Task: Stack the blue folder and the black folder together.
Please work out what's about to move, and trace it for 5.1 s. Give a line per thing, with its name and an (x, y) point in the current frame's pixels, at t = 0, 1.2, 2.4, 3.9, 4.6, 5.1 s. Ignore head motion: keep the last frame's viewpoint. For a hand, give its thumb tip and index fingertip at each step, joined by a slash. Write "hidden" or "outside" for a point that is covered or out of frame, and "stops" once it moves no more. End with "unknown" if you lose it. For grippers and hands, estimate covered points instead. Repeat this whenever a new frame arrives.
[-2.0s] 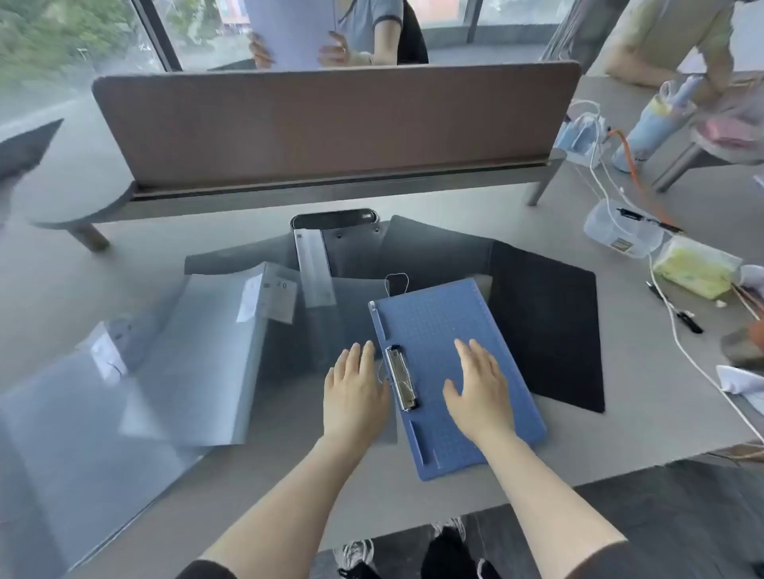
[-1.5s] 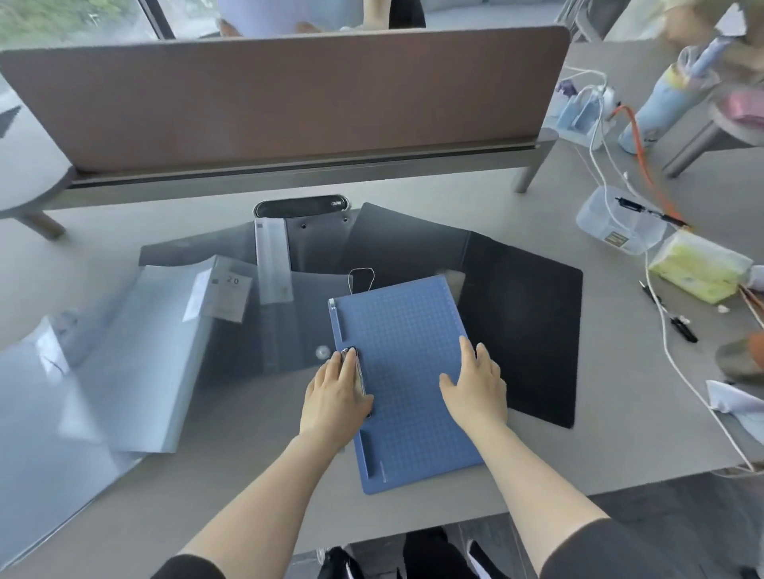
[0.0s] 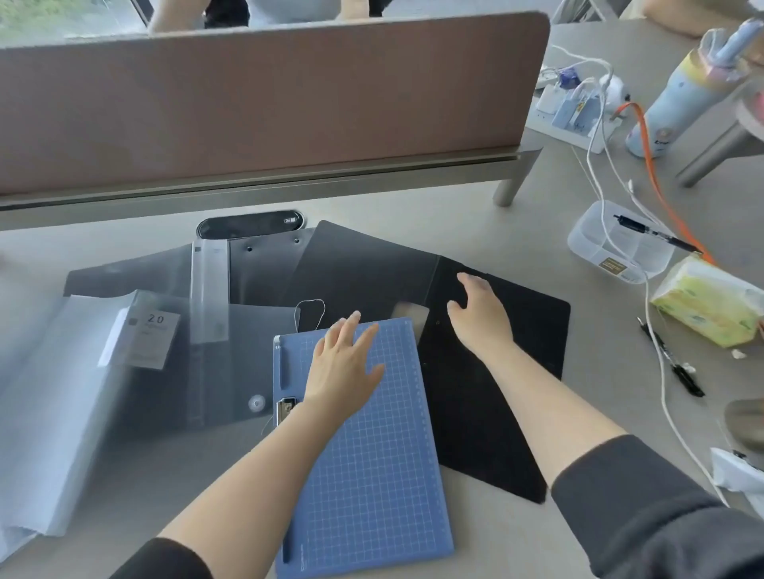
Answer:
plain black folder: (444, 340) (462, 342) (543, 325) (365, 371) (353, 440) (343, 443)
left hand: (382, 359)/(373, 318) (391, 346)/(379, 314) (527, 334)/(504, 263) (295, 340)/(298, 323) (280, 404)/(269, 404) (264, 411)/(261, 409)
right hand: (457, 299)/(463, 271) (482, 250)/(489, 261) (602, 183)/(608, 205) (451, 311)/(476, 288) (414, 394)/(414, 396) (409, 405)/(414, 411)

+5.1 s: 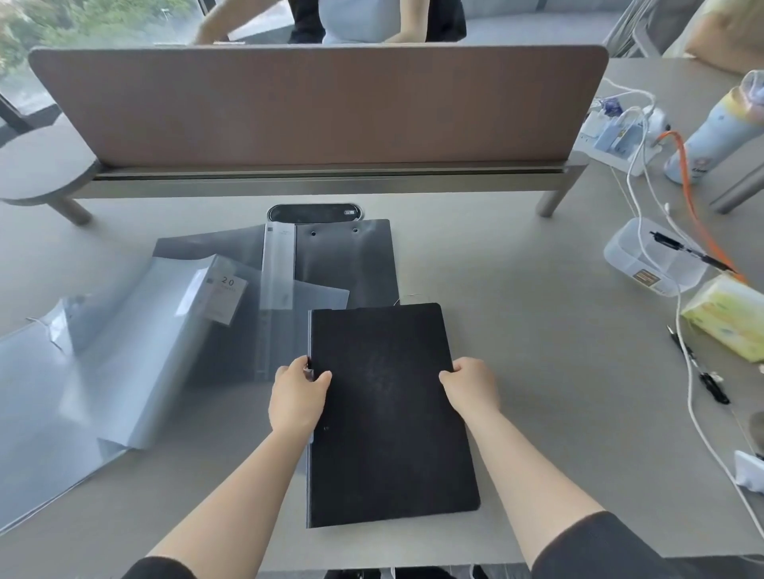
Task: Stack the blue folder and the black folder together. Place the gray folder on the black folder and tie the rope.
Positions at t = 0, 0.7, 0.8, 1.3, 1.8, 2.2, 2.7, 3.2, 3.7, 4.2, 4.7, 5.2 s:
plain black folder: (388, 409) (392, 411) (404, 411) (483, 410) (497, 414) (496, 411) (509, 399) stops
translucent gray string-tie folder: (191, 356) (191, 356) (191, 356) (191, 356) (191, 356) (191, 356) (191, 356) (191, 356) (188, 354) (177, 355) (174, 312) (133, 274)
left hand: (323, 370)/(319, 370) (326, 371)/(316, 384) (338, 370)/(330, 383) (415, 363)/(416, 373) (432, 371)/(429, 387) (414, 360)/(412, 356) (308, 370)/(308, 363) (207, 376)/(172, 345) (200, 374)/(179, 344) (181, 353)/(164, 331) (113, 299)/(106, 277) (41, 275)/(45, 245)
right hand: (451, 381)/(457, 384) (456, 383)/(461, 377) (463, 377)/(463, 370) (545, 378)/(541, 372) (557, 378)/(553, 375) (538, 364)/(558, 349) (391, 358)/(388, 333) (319, 380)/(332, 367) (330, 385)/(323, 383) (329, 362)/(315, 349) (294, 307)/(281, 296) (268, 257)/(252, 244)

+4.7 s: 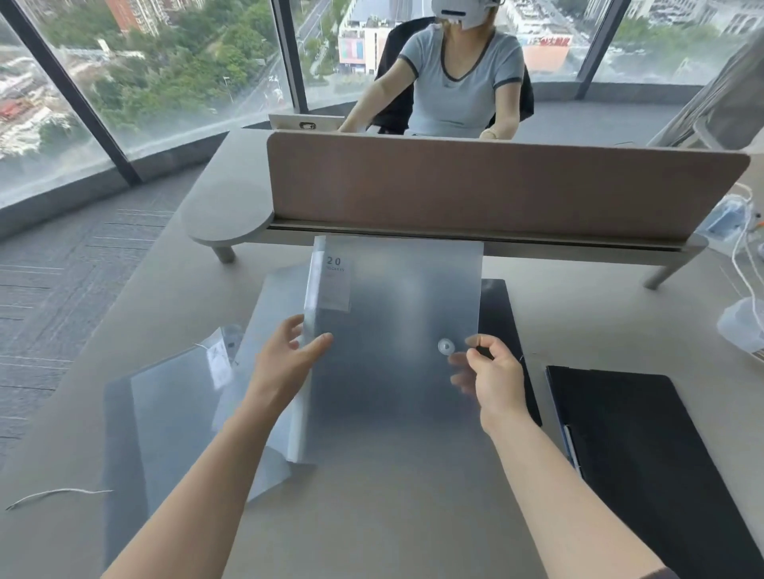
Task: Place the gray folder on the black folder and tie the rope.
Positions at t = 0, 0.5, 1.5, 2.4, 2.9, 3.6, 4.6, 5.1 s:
translucent gray string-tie folder: (380, 352) (396, 320) (421, 436) (414, 433) (412, 433) (413, 433) (408, 438) (447, 438)
left hand: (331, 336)/(307, 315) (335, 314)/(325, 289) (377, 422)/(373, 415) (438, 453)/(442, 408) (436, 452)/(439, 405) (436, 451)/(436, 402) (354, 418)/(327, 400) (385, 415)/(376, 415)
right hand: (474, 356)/(466, 345) (487, 312)/(483, 300) (501, 449)/(485, 433) (486, 420)/(484, 425) (447, 421)/(448, 429) (467, 409)/(473, 422) (489, 430)/(481, 437) (515, 428)/(526, 428)

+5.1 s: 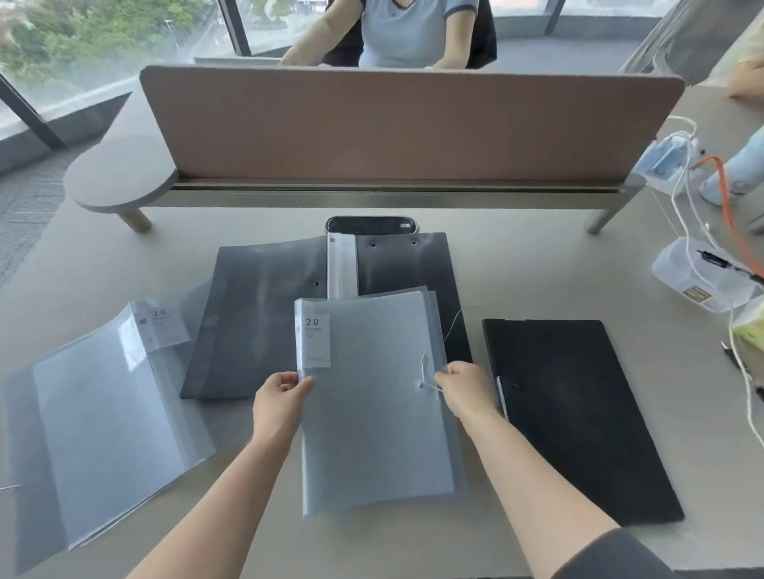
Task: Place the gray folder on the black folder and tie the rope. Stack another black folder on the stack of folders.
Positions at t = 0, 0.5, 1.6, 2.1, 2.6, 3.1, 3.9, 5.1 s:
translucent gray string-tie folder: (376, 400) (545, 386) (590, 419) (574, 418) (562, 398) stops
black folder with gray spine: (328, 286) (328, 286) (328, 286) (328, 286) (328, 286) (328, 286) (333, 307) (338, 281)
left hand: (313, 382)/(306, 382) (462, 351)/(452, 354) (516, 388)/(504, 384) (495, 384)/(490, 382) (370, 372)/(362, 342) (340, 385)/(329, 333) (315, 399)/(334, 346) (287, 355)/(286, 307)
right hand: (447, 385)/(455, 384) (605, 364)/(604, 373) (634, 406)/(655, 406) (613, 392)/(625, 388) (468, 346)/(466, 321) (417, 367)/(411, 339) (430, 310)/(441, 293) (448, 271)/(448, 268)

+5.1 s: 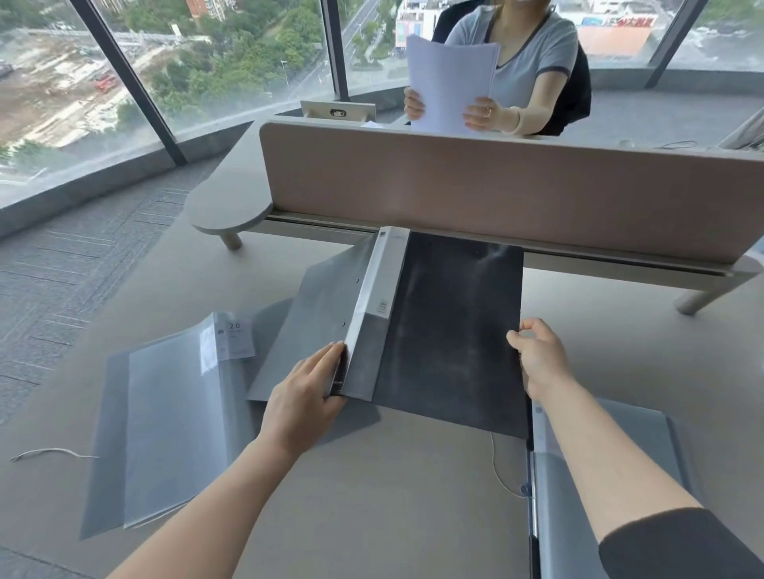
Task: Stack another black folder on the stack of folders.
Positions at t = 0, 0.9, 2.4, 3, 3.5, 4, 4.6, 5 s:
black folder with gray spine: (394, 328) (408, 305) (402, 437) (497, 451) (614, 512) (635, 534) (627, 534) (613, 524)
left hand: (335, 395)/(342, 347) (334, 320)/(347, 302) (346, 417)/(349, 425) (438, 431)/(441, 437) (546, 483)/(547, 495) (577, 506)/(560, 516) (576, 510)/(550, 492) (557, 498)/(549, 492)
right hand: (507, 335)/(508, 332) (481, 309)/(484, 302) (467, 439)/(469, 412) (586, 456)/(574, 430) (707, 525)/(690, 494) (723, 546)/(707, 518) (711, 541)/(705, 520) (698, 546)/(683, 521)

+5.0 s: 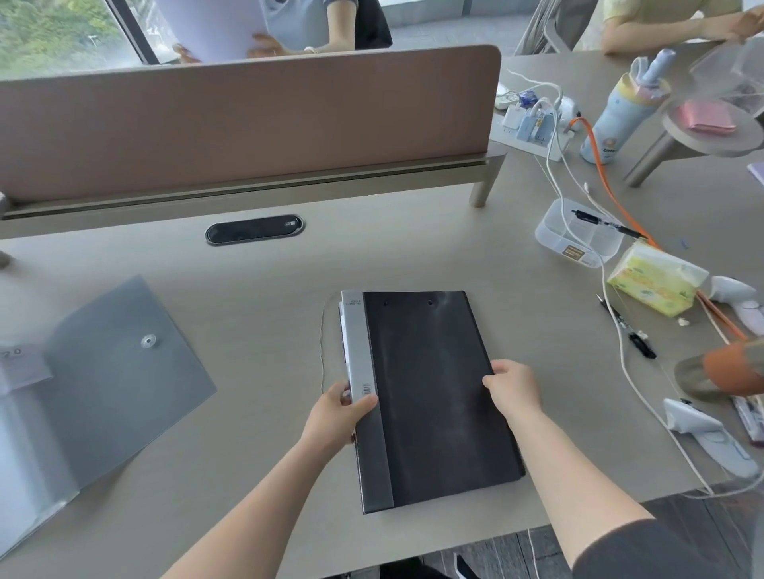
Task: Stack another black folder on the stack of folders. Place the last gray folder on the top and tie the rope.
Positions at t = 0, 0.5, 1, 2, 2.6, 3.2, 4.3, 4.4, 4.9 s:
black folder with gray spine: (427, 396) (365, 385) (340, 380) (328, 362) stops
translucent gray string-tie folder: (69, 400) (69, 400) (69, 400) (69, 400) (69, 400) (63, 429) (36, 353) (19, 345) (2, 340)
left hand: (374, 394)/(369, 392) (307, 386)/(305, 380) (283, 382)/(280, 372) (87, 470)/(50, 442) (71, 497)/(32, 443) (59, 503)/(35, 446) outside outside outside
right hand: (491, 386)/(480, 372) (435, 377)/(419, 367) (407, 373)/(404, 352) (187, 406)/(181, 362) (168, 402)/(190, 363) (192, 381)/(192, 388) (121, 348)/(96, 341) (106, 343)/(78, 336) (90, 341)/(63, 332)

